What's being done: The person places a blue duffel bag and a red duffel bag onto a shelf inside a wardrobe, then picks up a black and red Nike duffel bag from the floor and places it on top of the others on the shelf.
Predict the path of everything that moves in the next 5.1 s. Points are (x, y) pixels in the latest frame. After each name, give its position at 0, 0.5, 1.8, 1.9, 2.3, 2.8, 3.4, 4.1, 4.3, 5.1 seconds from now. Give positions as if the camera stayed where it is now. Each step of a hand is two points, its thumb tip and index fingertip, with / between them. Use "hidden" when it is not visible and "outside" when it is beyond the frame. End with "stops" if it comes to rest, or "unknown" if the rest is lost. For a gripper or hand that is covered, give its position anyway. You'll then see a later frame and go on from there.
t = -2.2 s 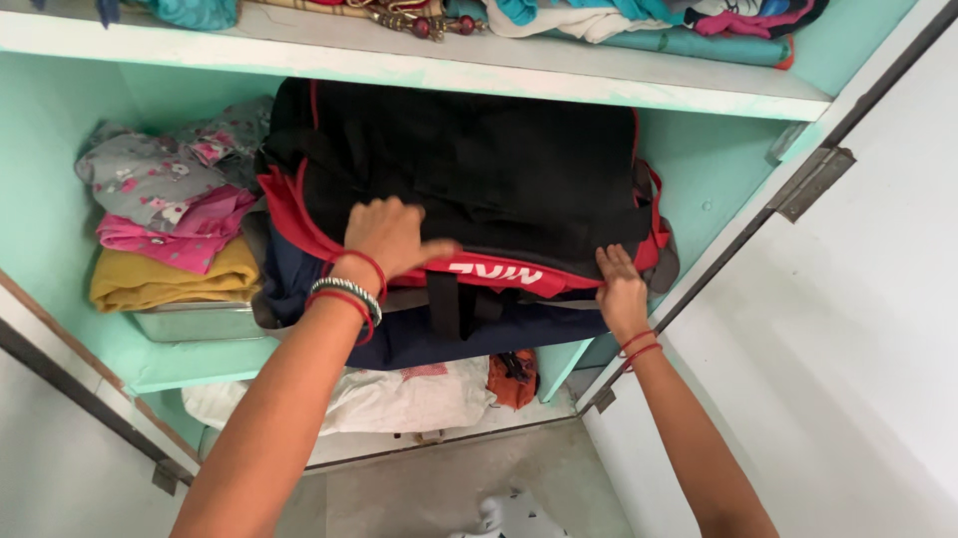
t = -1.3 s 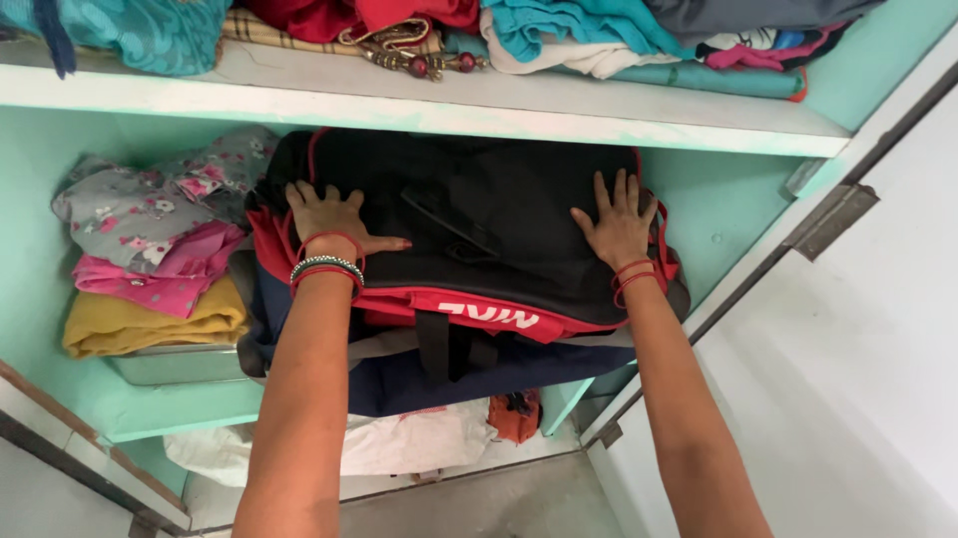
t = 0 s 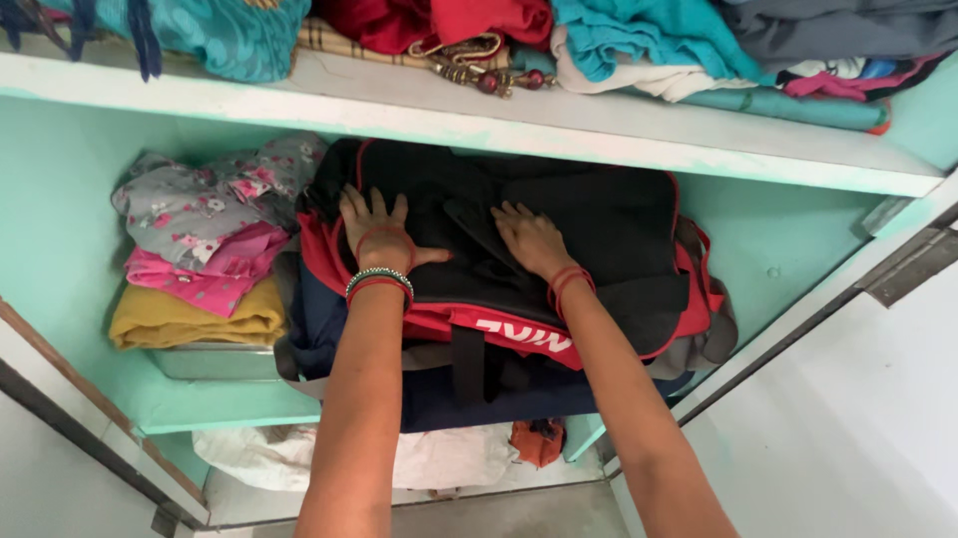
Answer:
left hand: (448, 257)/(399, 191) (448, 257)/(399, 193) (448, 259)/(417, 169) (450, 256)/(414, 173) (453, 254)/(410, 188) (455, 256)/(412, 190) (454, 257)/(413, 192) (454, 259)/(414, 193) (455, 259)/(413, 194) (457, 260)/(443, 199)
right hand: (500, 221)/(495, 206) (501, 184)/(501, 176) (548, 177)/(573, 150) (566, 153)/(584, 132) (511, 170)/(516, 148) (544, 159)/(543, 147) (522, 171)/(519, 156) (604, 166)/(612, 153) (568, 170)/(577, 150) (439, 183)/(451, 157)

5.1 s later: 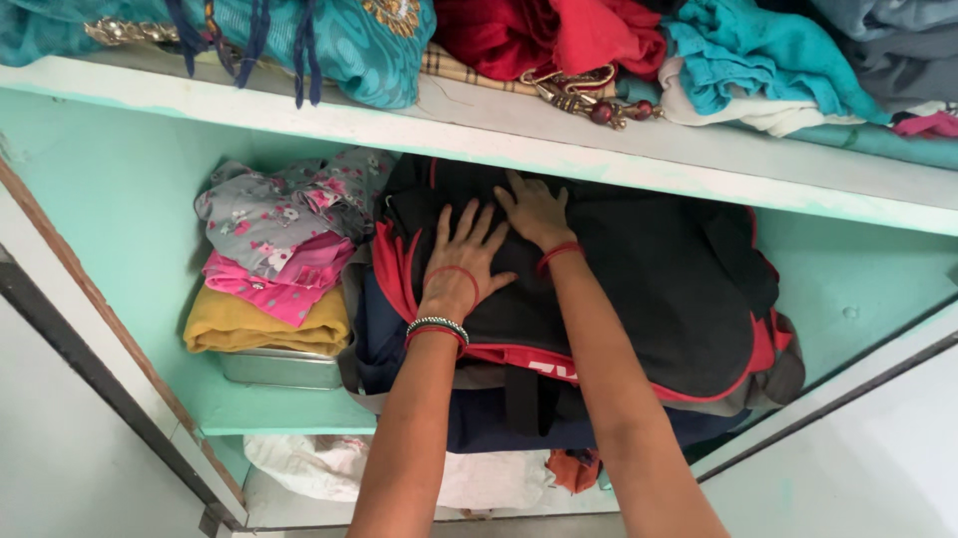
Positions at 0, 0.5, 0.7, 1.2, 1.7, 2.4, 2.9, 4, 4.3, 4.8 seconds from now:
black and red Nike duffel bag: (576, 281) (578, 289) (582, 293) (601, 315) (611, 316) (619, 303) (637, 323) (601, 329) (606, 347) (676, 503)
left hand: (513, 277)/(505, 214) (512, 276)/(497, 222) (512, 284)/(489, 231) (441, 304)/(394, 257) (459, 312)/(362, 275) (438, 374)/(368, 271) (444, 381)/(381, 273) (437, 370)/(378, 278) (442, 366)/(379, 279) (449, 433)/(426, 393)
right hand: (497, 195)/(510, 170) (557, 314)/(569, 272) (591, 314)/(611, 277) (708, 377)/(756, 371) (691, 363)/(689, 360) (726, 388)/(710, 388) (466, 365)/(495, 325) (525, 401)/(514, 368) (506, 447)/(518, 402) (557, 507)/(554, 480)

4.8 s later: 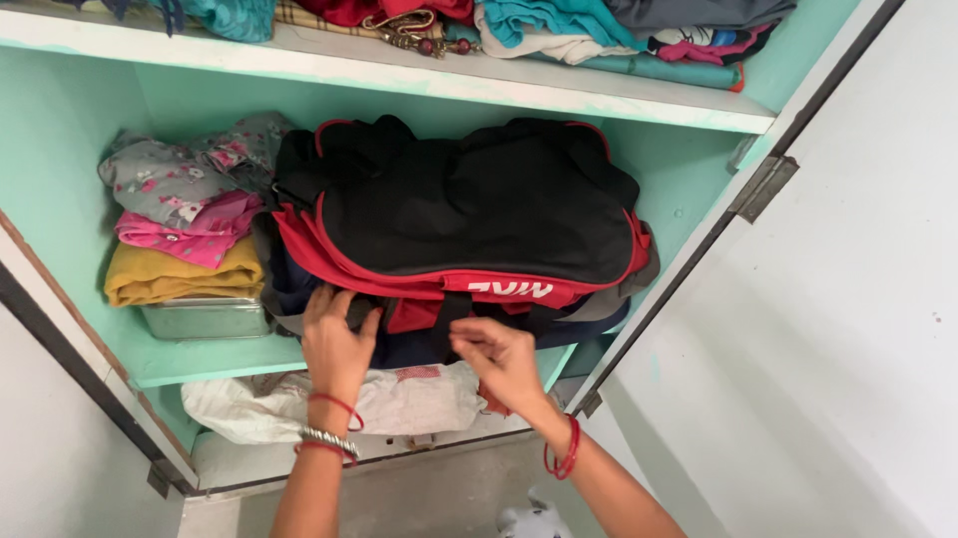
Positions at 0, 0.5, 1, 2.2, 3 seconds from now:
black and red Nike duffel bag: (467, 217) (490, 218) (506, 204) (519, 261) (519, 261)
left wardrobe door, dark patterned front: (67, 441) (67, 441) (67, 441) hidden (56, 335)
right wardrobe door, white inner face: (801, 329) (801, 329) (801, 329) (797, 339) (870, 414)
left hand: (375, 313)/(352, 285) (439, 326)/(381, 274) (415, 289)/(369, 220) unknown
right hand: (459, 342)/(455, 324) (504, 321)/(548, 282) (498, 304)/(531, 262) (794, 529)/outside outside

